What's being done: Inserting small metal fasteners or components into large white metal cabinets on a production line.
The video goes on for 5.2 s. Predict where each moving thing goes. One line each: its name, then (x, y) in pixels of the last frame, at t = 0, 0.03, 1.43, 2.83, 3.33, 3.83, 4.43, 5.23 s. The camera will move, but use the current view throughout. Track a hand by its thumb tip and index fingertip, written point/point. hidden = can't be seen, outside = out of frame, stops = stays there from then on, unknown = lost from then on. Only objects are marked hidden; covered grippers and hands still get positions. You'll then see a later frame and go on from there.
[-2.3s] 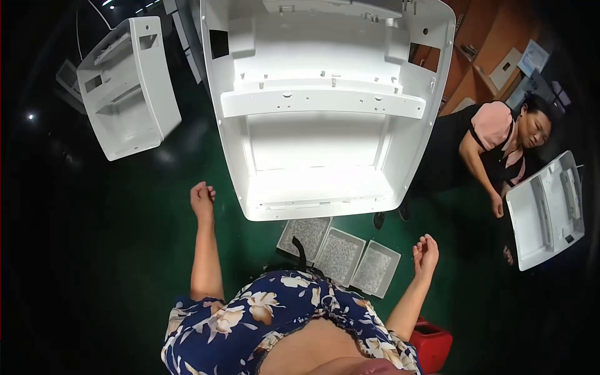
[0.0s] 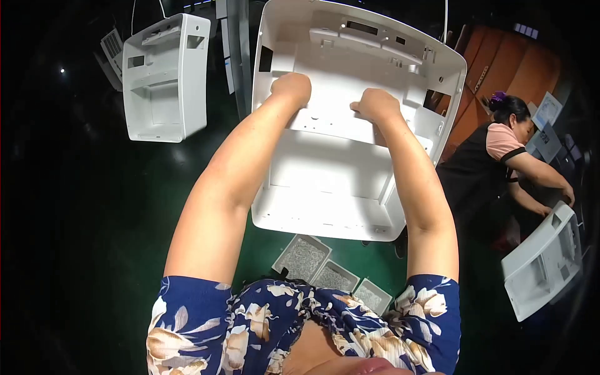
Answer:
handful of small white plugs: hidden hidden hidden hidden (333, 229) (314, 188) (333, 187) (332, 193)
left hand: (295, 96)/(296, 92) (296, 98)/(298, 94) (329, 50)/(334, 51) (352, 82)/(349, 82) (339, 209)/(348, 210) (320, 175)/(321, 176) (337, 171)/(340, 176) (332, 178)/(333, 188)
right hand: (356, 105)/(367, 108) (357, 105)/(368, 107) (405, 68)/(401, 70) (417, 98)/(417, 106) (338, 219)/(335, 211) (371, 180)/(380, 184) (348, 165)/(349, 162) (380, 41)/(393, 37)

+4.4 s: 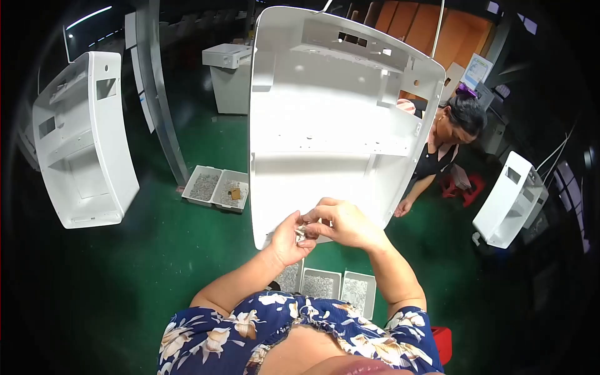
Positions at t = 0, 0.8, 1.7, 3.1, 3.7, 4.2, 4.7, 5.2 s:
handful of small white plugs: (301, 232) (303, 240) (280, 227) hidden hidden hidden hidden (284, 249)
left hand: (299, 213)/(305, 219) (296, 223)/(301, 233) (285, 209)/(287, 219) (288, 212)/(290, 225) (305, 233)/(306, 245) (296, 228)/(295, 242) (294, 229)/(293, 241) (288, 233)/(288, 247)
right hand: (319, 213)/(319, 208) (337, 51)/(351, 44) (433, 95)/(428, 99) (387, 97)/(381, 98) (278, 126)/(281, 125) (411, 92)/(402, 96) (405, 158)/(403, 149) (389, 248)/(392, 254)

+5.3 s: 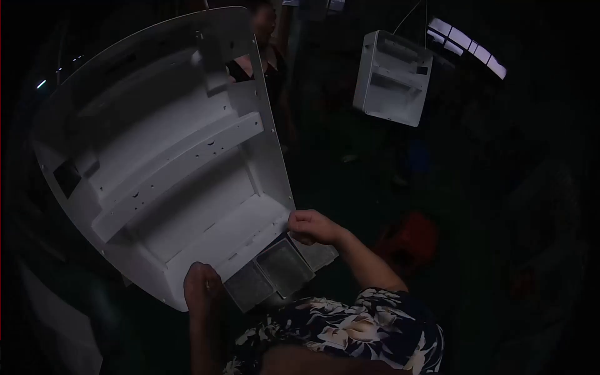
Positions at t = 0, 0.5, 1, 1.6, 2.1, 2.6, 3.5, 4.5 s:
handful of small white plugs: (207, 283) (298, 298) (290, 280) hidden hidden hidden hidden hidden
left hand: (201, 265)/(210, 278) (296, 288)/(300, 289) (288, 272)/(291, 272) (288, 252)/(286, 255) (312, 245)/(311, 249) (340, 231)/(339, 234) (357, 221)/(354, 221) (333, 238)/(332, 239)
right hand: (298, 232)/(305, 237) (372, 283)/(372, 284) (378, 246)/(374, 248) (393, 255)/(391, 256) (399, 250)/(399, 253) (402, 213)/(401, 215) (422, 208)/(422, 209) (420, 213)/(421, 214)

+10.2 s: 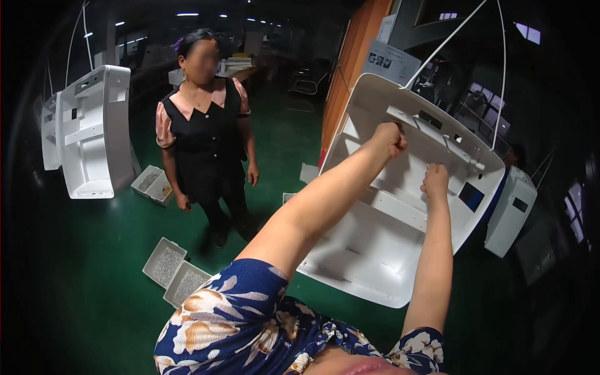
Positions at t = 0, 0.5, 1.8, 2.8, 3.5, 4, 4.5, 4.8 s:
handful of small white plugs: hidden (346, 244) (329, 212) (310, 190) (316, 186) (321, 192) (323, 198) (291, 197)
small bunch of white plugs: hidden hidden hidden hidden (450, 174) (434, 171) (416, 169) (403, 167)
left hand: (402, 130)/(400, 128) (361, 236)/(372, 236) (323, 205)/(324, 209) (307, 177)/(310, 184) (312, 180)/(314, 188) (317, 187)/(321, 196) (318, 193)/(321, 200) (284, 192)/(288, 199)
right hand: (431, 165)/(428, 168) (350, 233)/(352, 229) (413, 112)/(426, 114) (459, 161)/(454, 160) (454, 163)/(447, 163) (340, 161)/(345, 167) (331, 159)/(333, 163) (405, 159)/(400, 159)

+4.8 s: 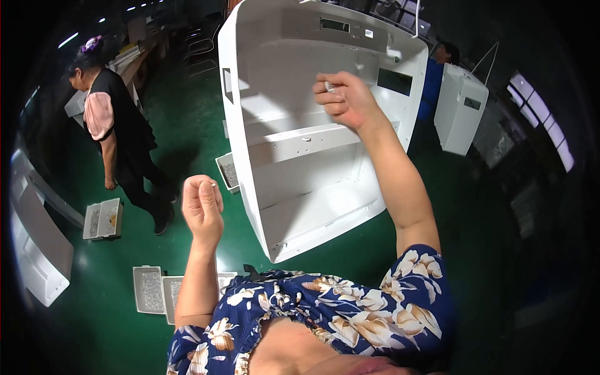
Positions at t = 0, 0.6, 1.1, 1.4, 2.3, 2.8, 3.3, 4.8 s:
small bunch of white plugs: (330, 88) (345, 101) (360, 116) (365, 194) hidden hidden hidden hidden
left hand: (202, 184)/(210, 188) (223, 211)/(230, 217) (232, 203)/(238, 212) (220, 252)/(225, 256) (182, 303)/(188, 308) (262, 326)/(264, 328) (274, 301)/(276, 301) (303, 348)/(296, 339)
right hand: (330, 78)/(324, 80) (364, 100)/(364, 102) (360, 106)/(357, 116) (369, 192)/(368, 199) (325, 264)/(327, 268) (292, 250)/(293, 254) (322, 258)/(324, 260) (348, 323)/(348, 324)

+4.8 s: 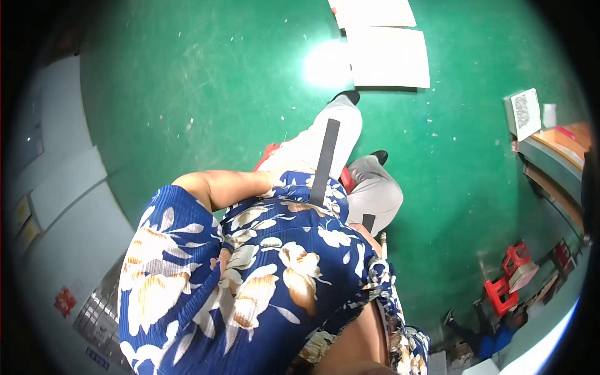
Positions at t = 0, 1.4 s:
left hand: (303, 194)/(313, 185) (395, 161)/(397, 158)
right hand: (338, 238)/(336, 237) (395, 143)/(392, 145)

